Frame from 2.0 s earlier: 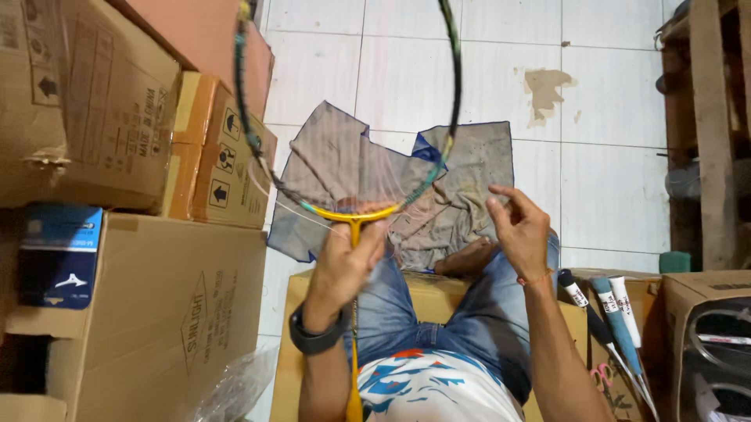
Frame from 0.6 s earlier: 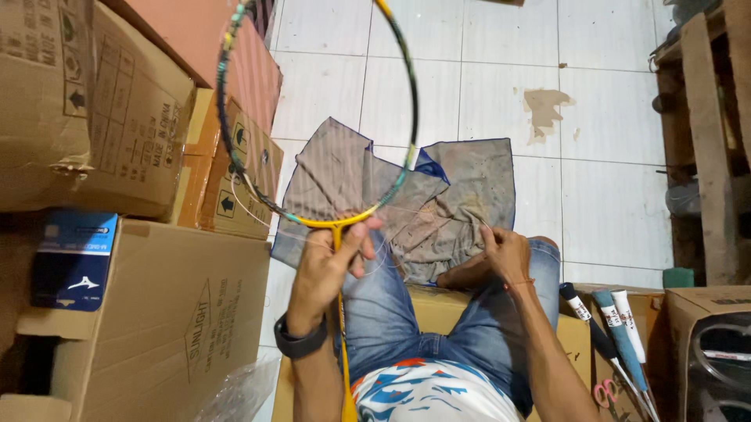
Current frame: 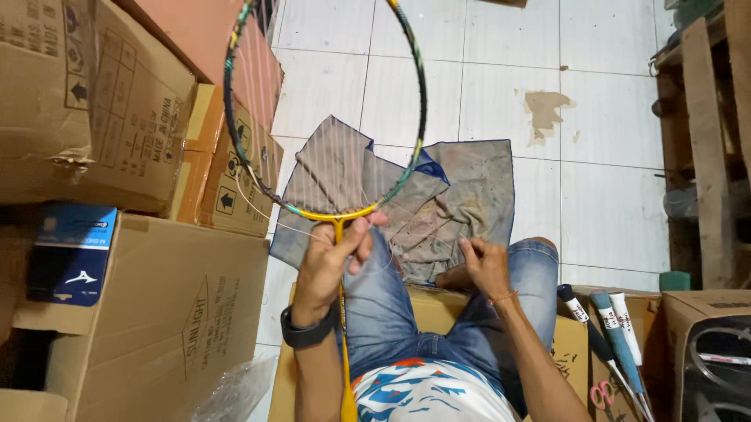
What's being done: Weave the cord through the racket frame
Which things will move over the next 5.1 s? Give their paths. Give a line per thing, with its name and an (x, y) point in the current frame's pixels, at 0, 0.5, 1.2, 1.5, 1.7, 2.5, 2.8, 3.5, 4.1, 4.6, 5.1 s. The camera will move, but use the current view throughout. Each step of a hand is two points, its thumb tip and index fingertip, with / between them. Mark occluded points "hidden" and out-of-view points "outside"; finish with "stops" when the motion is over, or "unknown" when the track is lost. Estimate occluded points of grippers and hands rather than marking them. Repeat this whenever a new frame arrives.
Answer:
yellow and black badminton racket: (338, 219) (394, 228) (397, 232) (399, 253) (399, 252) (396, 255) (397, 258) (405, 316) (412, 336) stops
thin pale pink racket string: (361, 176) (425, 184) (433, 192) (440, 210) (440, 210) (438, 213) (437, 215) (473, 236) (485, 246) (484, 246) (489, 243)
left hand: (365, 216)/(383, 226) (430, 224)/(425, 266) (435, 232)/(444, 249) (437, 264)/(452, 259) (437, 262)/(453, 257) (430, 267)/(443, 262) (433, 271)/(446, 265) (434, 319)/(441, 320) (435, 330)/(446, 337) stops
right hand: (461, 241)/(462, 254) (455, 220)/(463, 247) (492, 262)/(486, 226) (467, 266)/(469, 262) (472, 267)/(474, 268) (468, 269)/(470, 272) (468, 271)/(468, 272) (518, 212)/(513, 215) (540, 201)/(539, 211) (542, 203)/(536, 210) (555, 178)/(563, 158)

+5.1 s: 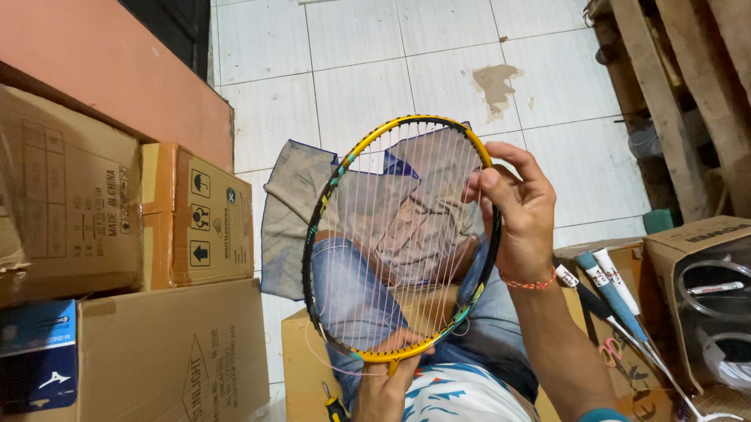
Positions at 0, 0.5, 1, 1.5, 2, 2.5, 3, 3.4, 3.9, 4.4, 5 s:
yellow and black badminton racket: (393, 358) (366, 350) (338, 349) (357, 348) (401, 335) (395, 335) (391, 336) (389, 336) (390, 336) (389, 334) (389, 293)
thin pale pink racket string: (444, 249) (405, 240) (369, 234) (390, 235) (447, 222) (439, 224) (435, 224) (434, 225) (434, 224) (431, 220) (420, 218)
left hand: (416, 345)/(427, 352) (395, 342)/(402, 339) (364, 337)/(375, 344) (380, 340)/(395, 331) (435, 339)/(449, 297) (423, 338)/(448, 307) (417, 337)/(444, 310) (416, 336)/(442, 309) (415, 336)/(442, 309) (417, 333)/(437, 305) (416, 294)/(431, 272)
right hand: (485, 174)/(490, 151) (496, 165)/(488, 163) (416, 145)/(436, 130) (428, 155)/(436, 145) (518, 138)/(524, 131) (498, 145)/(502, 136) (500, 140)/(506, 133) (500, 139)/(505, 133) (496, 142)/(503, 136) (471, 149)/(471, 154) (455, 215)/(454, 215)

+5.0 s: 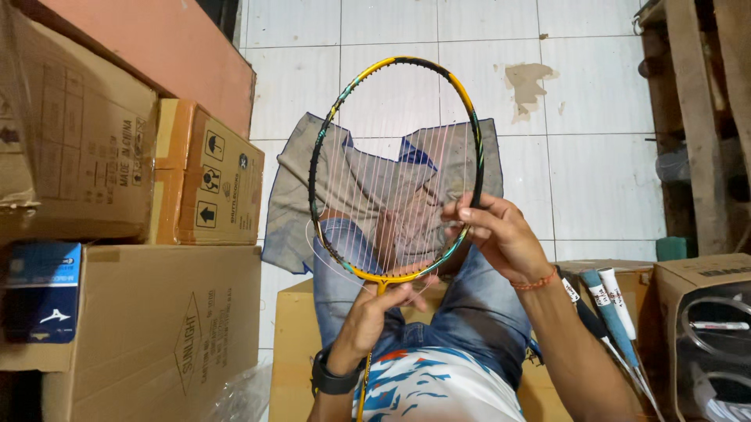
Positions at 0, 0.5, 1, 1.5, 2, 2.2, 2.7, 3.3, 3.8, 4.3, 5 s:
yellow and black badminton racket: (383, 281) (388, 262) (384, 277) (383, 281) (381, 279) (373, 265) (357, 242) (351, 242) (350, 243) (363, 235) (328, 233)
thin pale pink racket string: (425, 211) (427, 200) (422, 210) (419, 210) (418, 209) (415, 203) (398, 188) (385, 185) (385, 184) (394, 177) (367, 171)
left hand: (410, 287)/(427, 266) (426, 264)/(433, 280) (416, 279)/(431, 271) (416, 282)/(431, 274) (413, 280)/(429, 273) (411, 264)/(429, 263) (388, 232)/(409, 263) (379, 238)/(403, 252) (362, 240)/(382, 235) (391, 238)/(409, 232) (355, 235)/(378, 226)
right hand: (460, 213)/(460, 213) (459, 187)/(454, 182) (445, 233)/(437, 228) (442, 240)/(436, 233) (438, 251)/(428, 247) (442, 247)/(428, 239) (453, 220)/(436, 214) (428, 215)/(440, 243) (438, 205)/(422, 216) (482, 182)/(469, 167) (438, 195)/(439, 216)

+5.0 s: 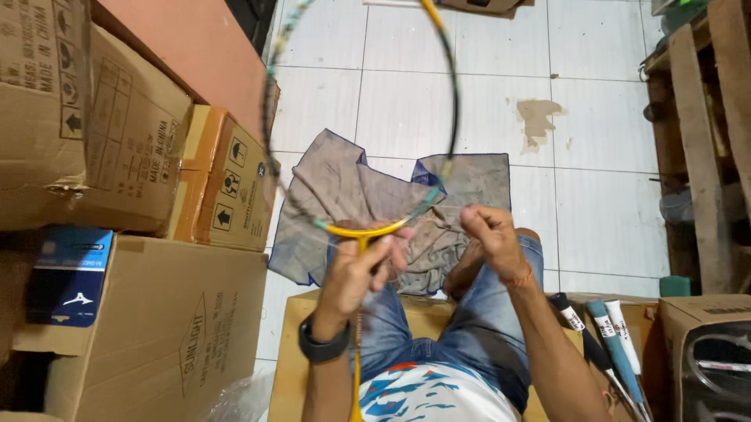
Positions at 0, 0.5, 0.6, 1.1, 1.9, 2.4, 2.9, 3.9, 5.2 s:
yellow and black badminton racket: (363, 234) (377, 244) (310, 248) (324, 244) (363, 243) (361, 244) (323, 239) (371, 246) (380, 278)
thin pale pink racket string: (399, 182) (412, 191) (369, 205) (372, 202) (391, 191) (389, 193) (347, 185) (411, 199) (429, 225)
left hand: (389, 238)/(409, 232) (404, 248)/(422, 246) (340, 246)/(360, 235) (352, 243)/(372, 235) (388, 245)/(408, 246) (388, 246)/(406, 241) (350, 231)/(371, 231) (410, 247)/(411, 236) (425, 283)/(434, 271)
right hand: (461, 211)/(461, 231) (458, 218)/(453, 238) (483, 204)/(482, 221) (483, 207)/(483, 224) (469, 206)/(459, 190) (469, 210)/(461, 194) (467, 224)/(467, 200) (443, 239)/(454, 265) (454, 256)/(452, 255)

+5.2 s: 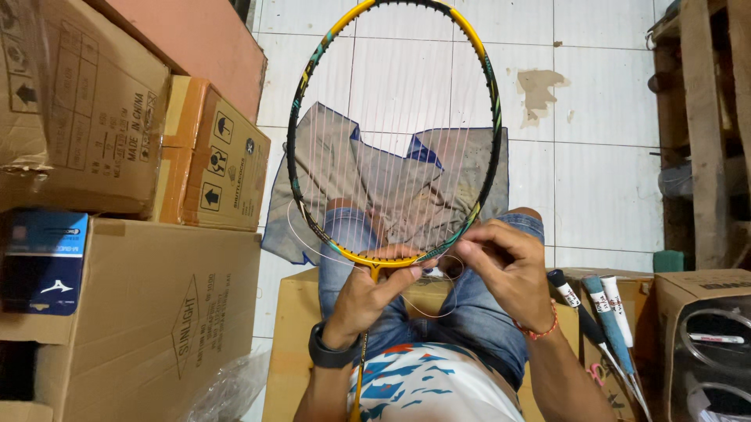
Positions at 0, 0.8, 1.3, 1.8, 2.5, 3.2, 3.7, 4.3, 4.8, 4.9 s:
yellow and black badminton racket: (375, 265) (392, 319) (395, 319) (373, 292) (376, 299) (382, 295) (388, 294) (360, 246) (310, 241) (262, 244)
thin pale pink racket string: (428, 209) (456, 228) (459, 224) (436, 207) (437, 207) (435, 213) (438, 215) (413, 192) (362, 174) (316, 164)
left hand: (423, 270)/(433, 256) (423, 316)/(434, 304) (426, 321)/(434, 301) (410, 289)/(419, 281) (412, 295)/(422, 289) (412, 289)/(422, 279) (415, 285)/(424, 279) (384, 258)/(429, 249) (347, 249)/(380, 235) (300, 241)/(332, 223)
right hand: (455, 242)/(453, 241) (501, 181)/(502, 189) (510, 157)/(503, 156) (571, 196)/(548, 190) (501, 150)/(507, 146) (457, 233)/(456, 227) (456, 247)/(460, 251) (482, 276)/(482, 272) (508, 216)/(505, 245) (537, 190)/(540, 217)

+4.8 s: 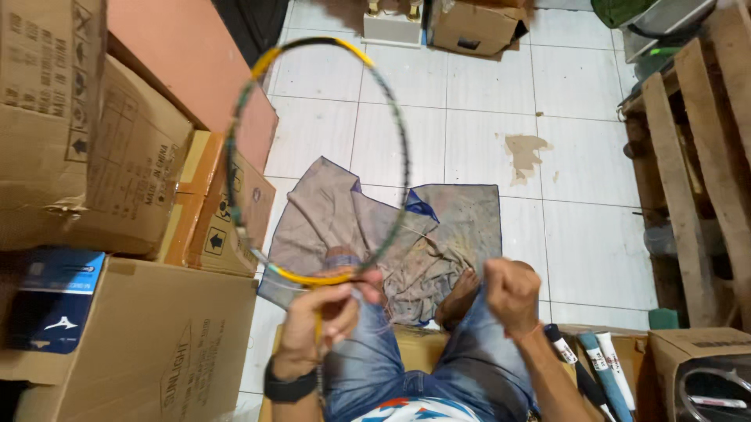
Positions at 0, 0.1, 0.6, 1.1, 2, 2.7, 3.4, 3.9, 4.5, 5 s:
yellow and black badminton racket: (315, 281) (271, 283) (312, 273) (279, 282) (363, 283) (288, 288) (340, 280) (328, 283) (367, 289) (365, 287)
thin pale pink racket string: (364, 223) (322, 213) (347, 216) (322, 215) (407, 220) (324, 219) (379, 223) (367, 224) (408, 230) (408, 230)
left hand: (348, 290)/(378, 278) (306, 281)/(336, 266) (345, 272)/(367, 262) (312, 283)/(339, 263) (394, 289)/(401, 279) (326, 284)/(351, 275) (371, 283)/(390, 280) (364, 286)/(386, 281) (397, 292)/(421, 292) (393, 289)/(418, 286)
right hand: (496, 265)/(494, 293) (524, 243)/(528, 269) (477, 255)/(484, 269) (487, 261)/(484, 284) (451, 237)/(462, 265) (463, 245)/(471, 263) (463, 250)/(463, 231) (463, 251)/(466, 232) (473, 239)/(464, 266) (471, 231)/(450, 222)

